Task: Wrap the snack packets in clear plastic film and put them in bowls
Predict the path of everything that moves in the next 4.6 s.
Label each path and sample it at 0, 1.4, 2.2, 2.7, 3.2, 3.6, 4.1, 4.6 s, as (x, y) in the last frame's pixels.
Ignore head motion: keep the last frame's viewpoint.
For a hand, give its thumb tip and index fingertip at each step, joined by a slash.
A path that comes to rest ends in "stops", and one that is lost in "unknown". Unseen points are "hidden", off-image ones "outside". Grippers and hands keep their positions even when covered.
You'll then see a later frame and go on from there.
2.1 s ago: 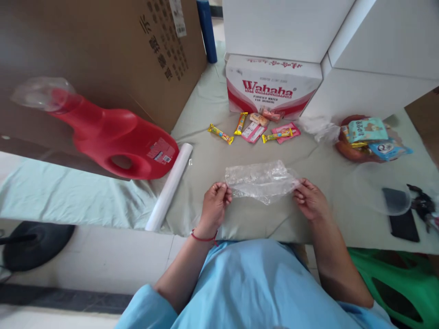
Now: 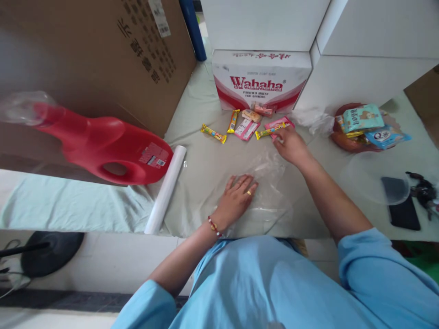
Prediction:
clear plastic film sheet: (262, 186) (258, 186) (257, 187) (251, 188) stops
yellow snack bar: (271, 131) (271, 131) (271, 131) (264, 130) (235, 119) (211, 109) (226, 133) (257, 159)
yellow snack bar: (233, 121) (233, 121) (233, 121) (233, 121) (219, 111) (206, 104) (223, 130) (249, 158)
yellow snack bar: (213, 133) (213, 133) (213, 133) (213, 133) (213, 133) (213, 133) (229, 138) (254, 186)
left hand: (250, 195)/(258, 186) (232, 179)/(229, 164) (231, 175)/(230, 160) stops
right hand: (274, 142)/(272, 139) (300, 228)/(290, 225) (299, 185)/(291, 181) (270, 130)/(265, 130) unknown

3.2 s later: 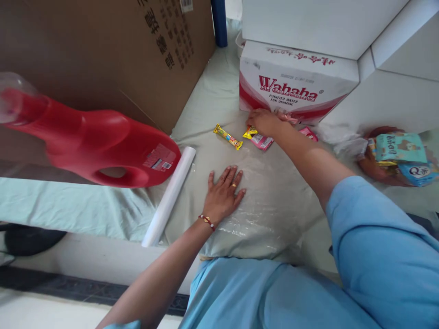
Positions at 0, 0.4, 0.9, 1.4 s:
yellow snack bar: (255, 126) (230, 111) (245, 143) (276, 178)
yellow snack bar: (238, 114) (225, 104) (241, 137) (265, 173)
yellow snack bar: (228, 137) (228, 137) (245, 148) (267, 204)

